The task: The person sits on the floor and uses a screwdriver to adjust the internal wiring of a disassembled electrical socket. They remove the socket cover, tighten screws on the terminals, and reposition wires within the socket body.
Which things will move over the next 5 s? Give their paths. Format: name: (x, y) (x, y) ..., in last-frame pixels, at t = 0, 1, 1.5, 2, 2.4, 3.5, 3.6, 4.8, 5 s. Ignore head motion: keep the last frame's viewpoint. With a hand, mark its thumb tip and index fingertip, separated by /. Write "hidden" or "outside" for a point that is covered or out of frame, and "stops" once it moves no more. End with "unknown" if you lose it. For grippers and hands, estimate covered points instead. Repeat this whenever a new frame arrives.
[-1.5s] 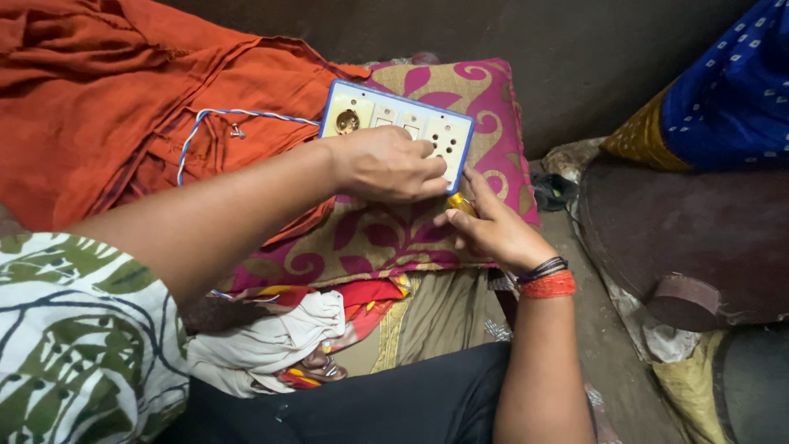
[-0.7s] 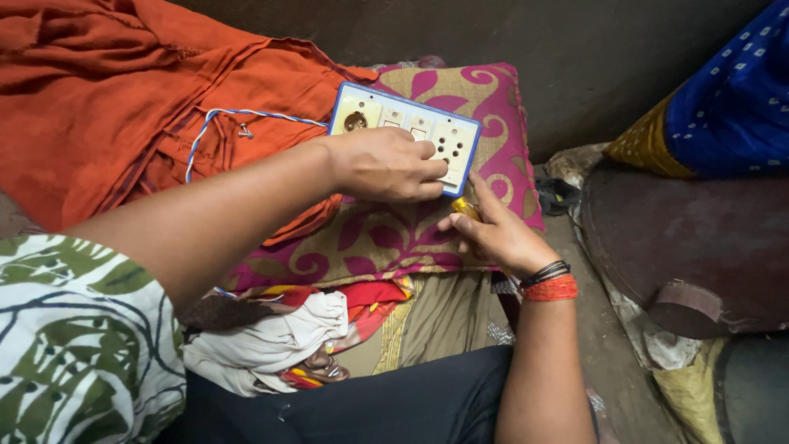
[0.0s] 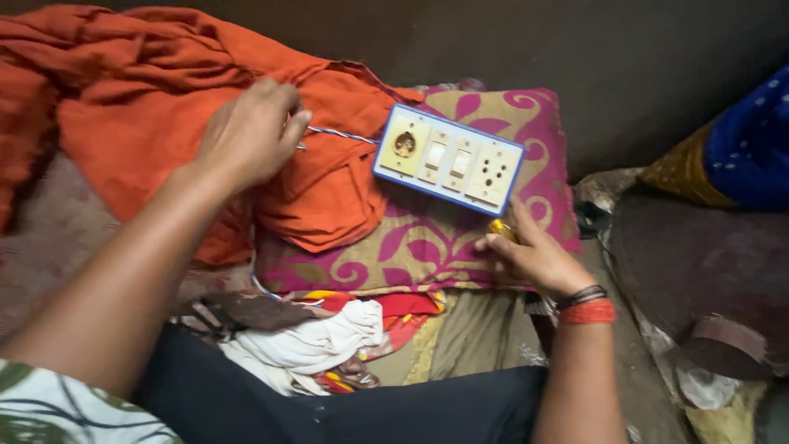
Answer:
white switch and socket faceplate: (449, 159) (449, 159) (449, 159) (466, 158) (447, 200) (407, 229) (410, 230) (403, 225) (394, 222)
blue plastic socket box: (448, 164) (448, 164) (448, 164) (465, 163) (462, 164) (438, 218) (441, 219) (456, 220) (451, 230)
yellow screwdriver: (499, 229) (424, 256) (346, 301) (339, 305) stops
left hand: (304, 117)/(291, 114) (371, 208)/(363, 194) (331, 275)/(339, 275) (399, 192)/(382, 153) (398, 175)/(397, 157) (400, 183)/(395, 176) (403, 184)/(398, 175) (359, 178)/(405, 183) (354, 175)/(401, 180)
right hand: (493, 241)/(505, 189) (451, 225)/(432, 220) (467, 213)/(518, 157) (509, 175)/(544, 143) (561, 169)/(527, 169) (441, 226)/(436, 196) (443, 227)/(437, 193) (488, 204)/(464, 191) (478, 221)/(495, 188)

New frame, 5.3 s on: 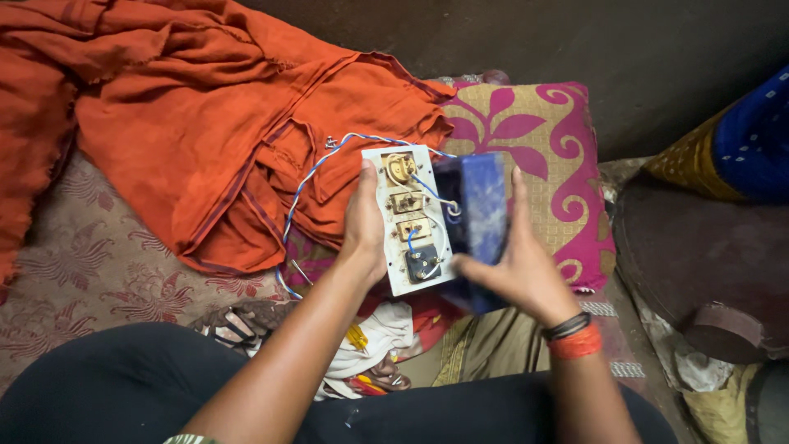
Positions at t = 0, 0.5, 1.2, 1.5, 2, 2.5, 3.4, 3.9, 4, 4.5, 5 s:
white switch and socket faceplate: (409, 220) (435, 234) (418, 222) (426, 226) (433, 226) (441, 227) (444, 240) (448, 238) (447, 236) (446, 231) (456, 234)
blue plastic socket box: (476, 229) (489, 178) (478, 149) (495, 162) (488, 166) (489, 166) (488, 156) (514, 165) stops
yellow screwdriver: (354, 334) (354, 334) (354, 334) (354, 334) (354, 334) (354, 334) (354, 334) (354, 334) (354, 334) (354, 334) (367, 315)
left hand: (365, 163)/(413, 166) (391, 201)/(414, 197) (383, 193)/(374, 170) (396, 193)/(389, 168) (390, 204)/(388, 172) (379, 202)/(379, 189) (449, 216)/(456, 186) (418, 190)/(423, 185) (407, 185)/(409, 178) (399, 189)/(395, 185) (349, 275)/(346, 267)
right hand: (455, 264)/(524, 166) (500, 195)/(527, 157) (499, 201)/(520, 157) (535, 163)/(566, 153) (534, 184)/(546, 156) (536, 191)/(556, 155) (530, 177)/(544, 151) (525, 213)/(548, 176) (518, 241)/(524, 225) (482, 268)/(490, 261) (504, 266)/(504, 251)

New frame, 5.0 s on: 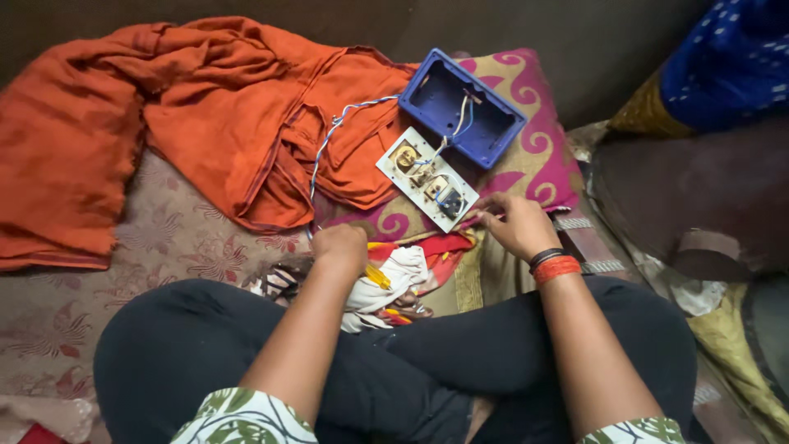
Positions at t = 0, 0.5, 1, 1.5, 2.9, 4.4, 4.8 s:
white switch and socket faceplate: (427, 179) (427, 179) (427, 179) (426, 187) (418, 212) stops
yellow screwdriver: (374, 274) (377, 211) (424, 208) (431, 233) (435, 247) stops
left hand: (357, 249)/(354, 244) (397, 206)/(400, 211) (427, 230)/(425, 221) (436, 260)/(436, 244) (439, 264)/(438, 253) (440, 277)/(449, 250) (445, 274)/(448, 247)
right hand: (480, 216)/(480, 205) (475, 226)/(478, 213) (461, 252)/(467, 241) (454, 254)/(462, 249) (436, 298)/(443, 245) (435, 287)/(454, 266) (446, 283)/(448, 250)

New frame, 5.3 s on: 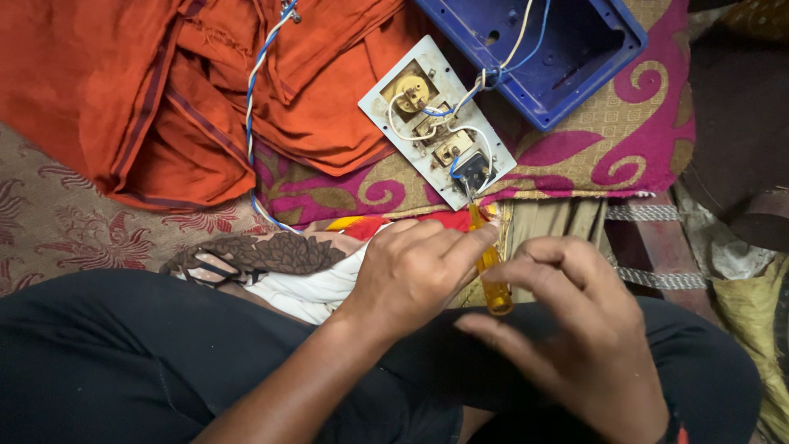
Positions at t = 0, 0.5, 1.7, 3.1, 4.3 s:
yellow screwdriver: (489, 261) (489, 256) (482, 242) (494, 253) (494, 246)
right hand: (471, 322)/(498, 263) (482, 325)/(483, 264) (491, 303)/(486, 275) (493, 300)/(516, 265) (493, 297)/(514, 266)

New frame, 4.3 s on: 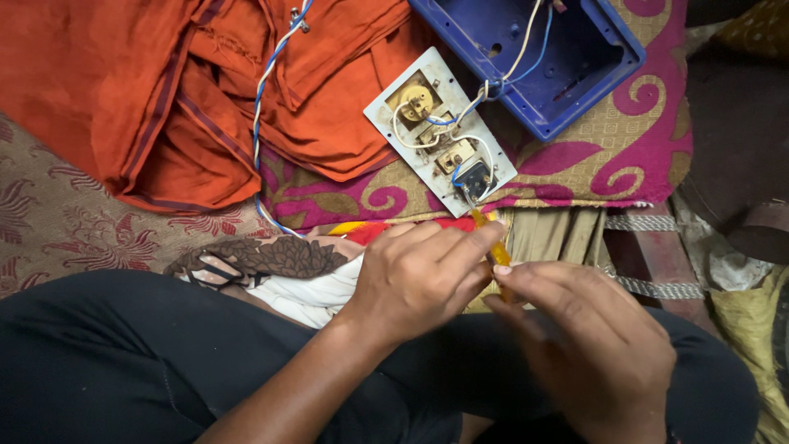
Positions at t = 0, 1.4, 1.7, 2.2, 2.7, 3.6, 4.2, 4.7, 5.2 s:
yellow screwdriver: (496, 250) (485, 239) (490, 249) (486, 248) (491, 257) (486, 258) (486, 247) stops
left hand: (489, 265)/(497, 226) (475, 271)/(491, 229) (478, 268)/(476, 247) (477, 269)/(495, 227) (478, 265)/(481, 237) (471, 264)/(474, 240) (479, 270)/(483, 238) (480, 268)/(483, 227) (483, 266)/(471, 245)
right hand: (494, 300)/(515, 270) (498, 319)/(487, 282) (482, 329)/(488, 279) (497, 296)/(493, 274) (481, 307)/(507, 268) (479, 305)/(502, 271) (471, 319)/(482, 283) (497, 292)/(502, 271) (483, 296)/(499, 267)

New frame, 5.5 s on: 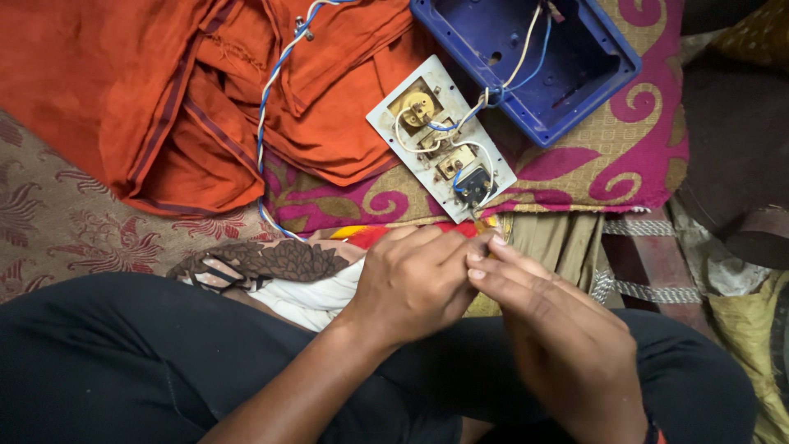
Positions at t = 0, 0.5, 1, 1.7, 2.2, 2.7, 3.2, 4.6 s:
yellow screwdriver: (482, 229) (648, 222) (676, 202) (669, 204) (675, 208) (657, 214) (508, 213) (482, 250)
left hand: (480, 267)/(480, 246) (439, 219)/(438, 208) (442, 303)/(446, 303) (478, 270)/(481, 263) (527, 254)/(541, 224) (514, 234)/(517, 196) (486, 282)/(517, 221) (489, 304)/(494, 285)
right hand: (510, 292)/(486, 270) (740, 246)/(765, 209) outside (780, 233)/outside (780, 236)/outside (777, 225)/outside (497, 287)/(508, 280) (496, 321)/(487, 227)

